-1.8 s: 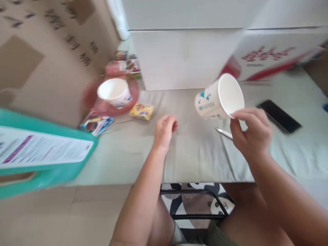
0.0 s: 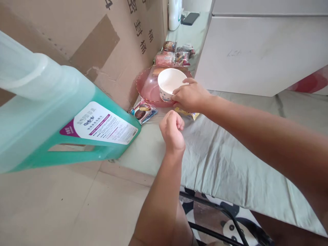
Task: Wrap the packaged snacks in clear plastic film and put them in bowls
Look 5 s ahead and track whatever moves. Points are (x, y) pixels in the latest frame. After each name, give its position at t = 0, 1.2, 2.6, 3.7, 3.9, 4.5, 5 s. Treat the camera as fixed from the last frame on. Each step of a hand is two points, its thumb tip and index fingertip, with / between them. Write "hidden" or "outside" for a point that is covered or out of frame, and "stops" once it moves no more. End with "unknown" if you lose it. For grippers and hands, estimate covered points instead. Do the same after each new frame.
white paper bowl with blue print: (171, 84) outside (252, 103) stops
translucent pink plastic bowl: (160, 86) (304, 113) (327, 118) stops
yellow snack packet in clear film: (187, 113) (187, 113) (242, 146) (247, 138) (250, 142) (243, 138) (260, 159)
white utility knife: (296, 161) (296, 161) (296, 161) (311, 166) (307, 168) (314, 162) outside
left hand: (174, 108)/(175, 128) (252, 116)/(231, 132) (218, 110)/(210, 124) (257, 144)/(247, 123) (254, 151)/(254, 130) (250, 147)/(245, 126) (265, 154)/(256, 153)
right hand: (175, 104)/(176, 105) outside/(319, 143) (244, 155)/(238, 134) (302, 170)/(286, 164) (291, 169)/(271, 162) (303, 166)/(291, 160) (273, 169)/(268, 154)

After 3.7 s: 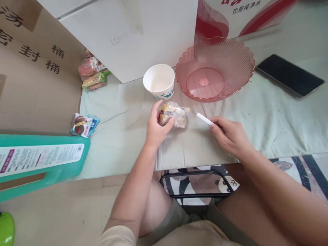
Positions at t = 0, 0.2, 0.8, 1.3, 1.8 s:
yellow snack packet in clear film: (173, 115) (179, 117) (171, 116) (183, 130) (182, 129)
white utility knife: (208, 121) (194, 126) (213, 116) (224, 125) (224, 125)
left hand: (174, 119)/(164, 103) (178, 125)/(173, 106) (173, 123)/(163, 106) (176, 126)/(173, 128) (152, 117)/(148, 120)
right hand: (210, 125)/(205, 124) (198, 129)/(191, 128) (219, 120)/(215, 117) (188, 135)/(182, 124) (201, 126)/(195, 129)

